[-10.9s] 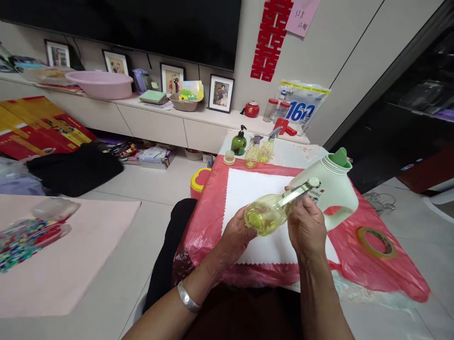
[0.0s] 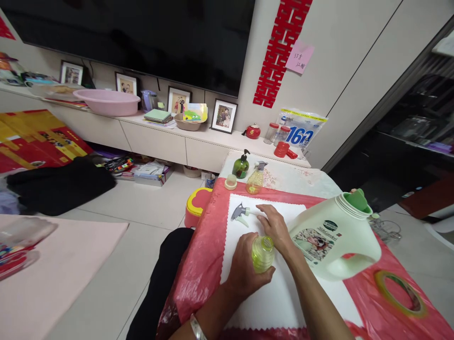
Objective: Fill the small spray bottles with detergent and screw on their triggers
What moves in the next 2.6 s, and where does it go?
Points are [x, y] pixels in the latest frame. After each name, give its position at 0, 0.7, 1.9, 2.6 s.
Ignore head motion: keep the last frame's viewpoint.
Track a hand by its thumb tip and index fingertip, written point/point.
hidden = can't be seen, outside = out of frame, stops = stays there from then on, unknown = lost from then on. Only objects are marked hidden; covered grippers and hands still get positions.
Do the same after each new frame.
ribbed yellow spray bottle: [262, 253] [257, 247] [256, 248] [253, 246]
large pale green detergent jug: [333, 238] [333, 238] [334, 249] [356, 298]
left hand: [266, 268]/[258, 236] [263, 256]/[250, 230] [262, 269]/[253, 231] [259, 262]/[250, 228]
right hand: [260, 216]/[255, 207] [390, 273]/[394, 262] [350, 266]/[356, 270] [393, 300]/[383, 284]

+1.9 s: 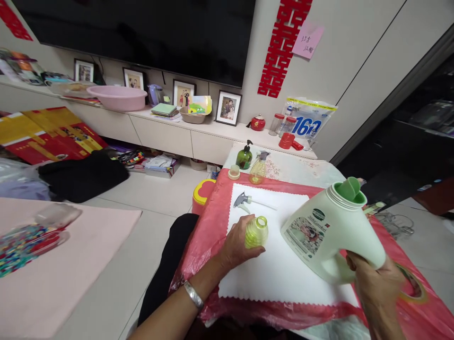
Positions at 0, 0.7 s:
large pale green detergent jug: [331, 234] [346, 274]
right hand: [347, 251]/[353, 254] [385, 279]/[378, 265]

